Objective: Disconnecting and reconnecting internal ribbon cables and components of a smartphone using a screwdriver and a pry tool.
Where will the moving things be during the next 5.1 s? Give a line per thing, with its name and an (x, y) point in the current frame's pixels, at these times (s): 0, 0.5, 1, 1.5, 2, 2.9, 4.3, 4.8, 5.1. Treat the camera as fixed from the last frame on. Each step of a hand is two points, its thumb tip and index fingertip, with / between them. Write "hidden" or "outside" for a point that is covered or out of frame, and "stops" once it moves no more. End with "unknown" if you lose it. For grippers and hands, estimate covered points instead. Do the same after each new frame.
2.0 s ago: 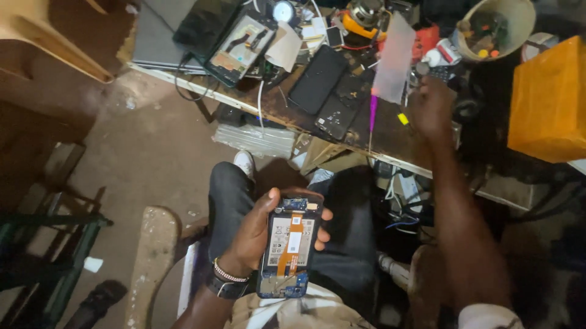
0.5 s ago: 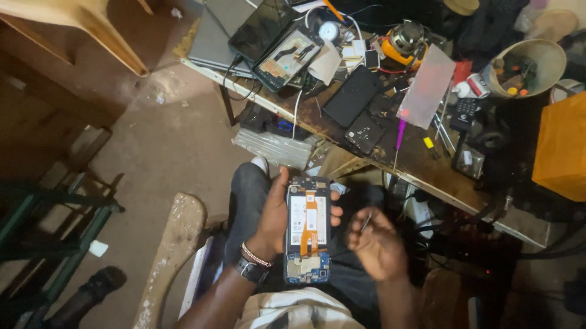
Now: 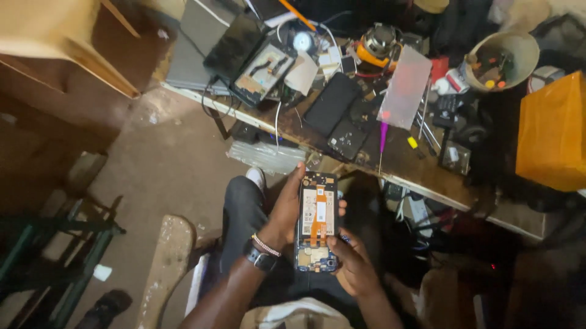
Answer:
opened smartphone with orange ribbon cable: (317, 222) (313, 173) (327, 97) (335, 93) (334, 97) (328, 102) stops
small blue circuit board: (352, 217) (352, 207) (352, 198) (354, 199) (351, 201) (346, 194) (271, 170) (292, 154) (290, 155)
translucent plastic sheet: (405, 88) (405, 88) (405, 88) (405, 88) (405, 88) (405, 88) (415, 89) (434, 64) (424, 8)
left hand: (299, 164)/(341, 200) (326, 184)/(307, 152) (332, 120)/(314, 91) (351, 110)/(329, 75) (347, 114)/(329, 79) (333, 171)/(340, 161) (268, 174)/(265, 170) (291, 156)/(287, 152) (282, 160)/(282, 155)
right hand: (329, 240)/(319, 226) (307, 207)/(308, 195) (340, 195)/(336, 194) (341, 195)/(336, 195) (339, 197)/(333, 197) (357, 185)/(331, 185) (403, 108)/(420, 92) (426, 90)/(438, 86) (450, 36)/(453, 20)

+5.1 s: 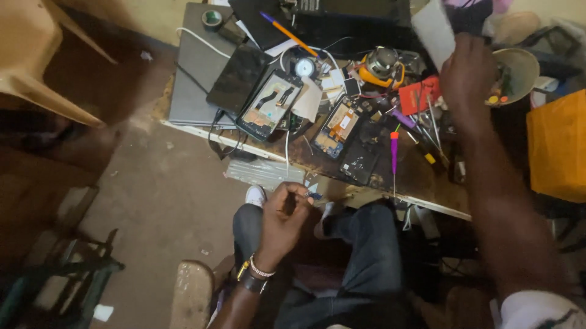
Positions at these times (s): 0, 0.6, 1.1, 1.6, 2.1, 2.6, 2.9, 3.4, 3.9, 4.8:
small blue circuit board: (314, 196) (321, 211) (310, 210) (312, 211) (313, 210) (311, 210) (302, 210) (295, 208) (300, 212) (304, 216)
translucent plastic sheet: (435, 35) (402, 92) stops
left hand: (306, 201)/(307, 197) (316, 212)/(311, 208) (304, 213)/(302, 208) (303, 209)/(304, 200) (302, 207)/(301, 196) (300, 206)/(301, 196) (298, 202)/(299, 194) (282, 196)/(302, 201) (288, 202)/(300, 209) (287, 203)/(295, 216)
right hand: (456, 56)/(459, 41) (339, 233)/(340, 219) (322, 215)/(320, 209) (322, 215)/(321, 208) (321, 215)/(322, 204) (315, 218)/(316, 204) (299, 214)/(300, 199) (305, 210)/(308, 196) (306, 214)/(307, 204) (312, 223)/(311, 212)

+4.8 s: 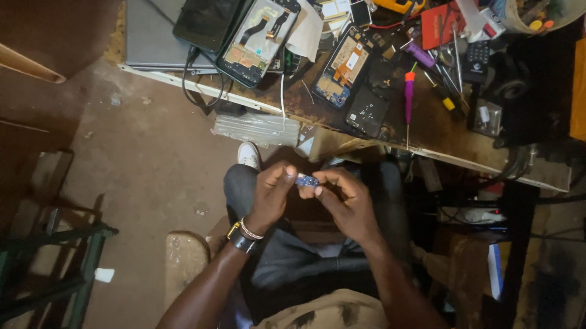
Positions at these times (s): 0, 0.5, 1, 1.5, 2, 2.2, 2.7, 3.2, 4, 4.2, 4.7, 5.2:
small blue circuit board: (307, 181) (308, 181) (307, 183) (307, 181) (317, 191) (327, 191) (406, 179) hidden hidden hidden hidden hidden
black phone inner cover: (372, 103) (372, 103) (372, 103) (372, 103) (372, 103) (372, 103) (372, 103) (372, 103) (372, 103) (380, 97) (383, 96) (388, 98)
left hand: (287, 167)/(296, 181) (293, 171)/(299, 181) (296, 172)/(301, 183) (299, 176)/(304, 179) (320, 192)/(316, 199) (323, 192)/(324, 190) (315, 176)/(314, 180) (400, 189)/(396, 186) (379, 99)/(372, 91) (394, 120)/(387, 105) (398, 141)/(393, 133) (360, 112)/(349, 73)
right hand: (317, 190)/(315, 177) (315, 193)/(315, 177) (305, 200)/(310, 183) (301, 198)/(308, 180) (321, 191)/(321, 181) (336, 188)/(334, 180) (411, 171)/(403, 165) (428, 114)/(430, 111) (430, 123)/(429, 122) (435, 120)/(435, 117) (433, 119)/(432, 115) (372, 148)/(377, 143)

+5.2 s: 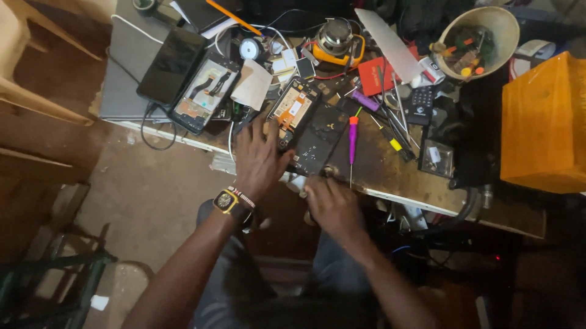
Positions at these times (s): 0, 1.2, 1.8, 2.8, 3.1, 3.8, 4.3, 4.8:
opened smartphone with orange ribbon cable: (288, 112) (290, 105) (285, 100) stops
small blue circuit board: hidden hidden hidden (297, 233) (301, 237) (304, 253) (302, 265) (303, 284)
black phone inner cover: (317, 140) (316, 140) (307, 132) stops
left hand: (293, 153)/(276, 119) (285, 137)/(271, 98) (275, 144)/(260, 110) (292, 243)/(283, 239) (284, 250)/(288, 245) (284, 262)/(277, 255) (278, 283)/(279, 262) (273, 301)/(285, 278)
right hand: (301, 187)/(308, 182) (314, 184)/(314, 178) (292, 173)/(296, 165) (333, 238)/(304, 195) (312, 252)/(317, 224) (318, 263)/(322, 250) (326, 274)/(333, 259) (327, 296)/(332, 284)

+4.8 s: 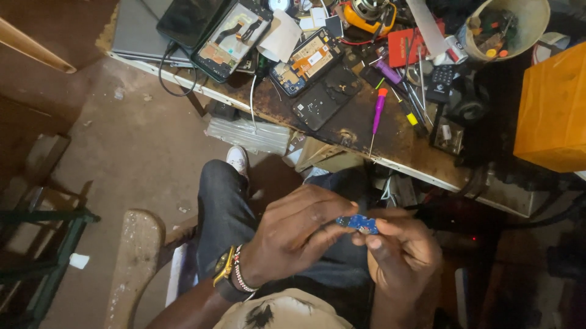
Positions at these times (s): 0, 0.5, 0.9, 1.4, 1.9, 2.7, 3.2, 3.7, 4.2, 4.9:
small blue circuit board: (358, 223) (352, 221) (344, 178) (358, 114) (340, 87) stops
left hand: (345, 229)/(353, 211) (346, 229)/(352, 214) (338, 176)/(325, 164) (313, 83)/(311, 50) (312, 76)/(310, 46) (315, 72)/(311, 46) (316, 70)/(312, 37) (311, 67)/(306, 38) (308, 60)/(303, 37) (309, 53)/(302, 43)
right hand: (373, 239)/(379, 227) (374, 232)/(375, 221) (358, 181)/(362, 175) (368, 103)/(368, 97) (348, 83)/(352, 72) (348, 120)/(348, 114) stops

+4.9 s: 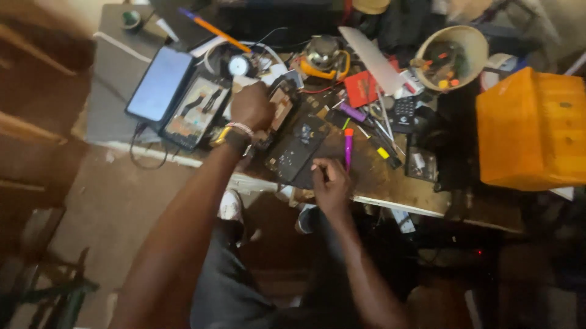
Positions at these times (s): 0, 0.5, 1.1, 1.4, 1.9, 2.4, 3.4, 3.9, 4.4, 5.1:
opened smartphone with orange ribbon cable: (276, 111) (271, 103) (236, 232) (224, 250) (224, 253) (229, 259) (219, 275) (218, 278) (219, 279) (230, 279)
left hand: (271, 105)/(264, 97) (272, 96)/(266, 90) (222, 221)/(229, 199) (192, 231)/(222, 222) (188, 241)/(214, 221) (190, 251)/(216, 226) (182, 271)/(223, 249) (179, 269)/(221, 255) (184, 270)/(222, 257) (186, 265)/(226, 259)
right hand: (316, 165)/(315, 162) (319, 163)/(316, 159) (256, 245)/(257, 230) (229, 284)/(228, 268) (209, 298)/(222, 299) (202, 300)/(214, 275) (252, 244)/(250, 241) (263, 218)/(265, 212) (270, 207)/(270, 201) (247, 262)/(249, 241)

